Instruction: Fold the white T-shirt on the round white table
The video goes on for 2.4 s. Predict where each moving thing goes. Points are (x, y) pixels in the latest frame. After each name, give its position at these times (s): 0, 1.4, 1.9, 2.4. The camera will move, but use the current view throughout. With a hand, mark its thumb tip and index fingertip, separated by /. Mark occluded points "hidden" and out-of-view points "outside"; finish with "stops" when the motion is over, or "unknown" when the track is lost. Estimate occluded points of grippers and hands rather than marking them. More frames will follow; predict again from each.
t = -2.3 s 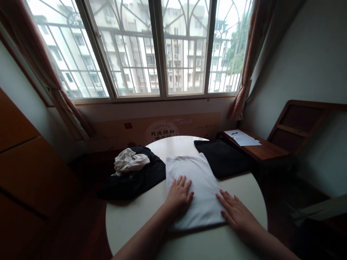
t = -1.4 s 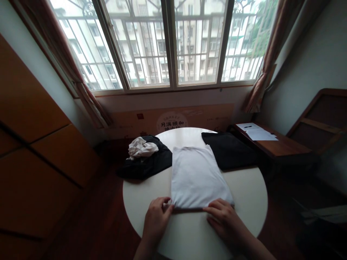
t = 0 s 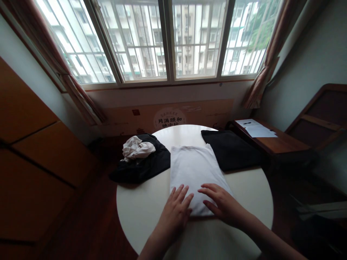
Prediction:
left hand: (186, 209)/(192, 197) (172, 209)/(184, 201) (170, 203)/(181, 196) (178, 204)/(181, 201)
right hand: (205, 204)/(198, 195) (237, 214)/(216, 201) (240, 208)/(219, 194) (238, 204)/(232, 201)

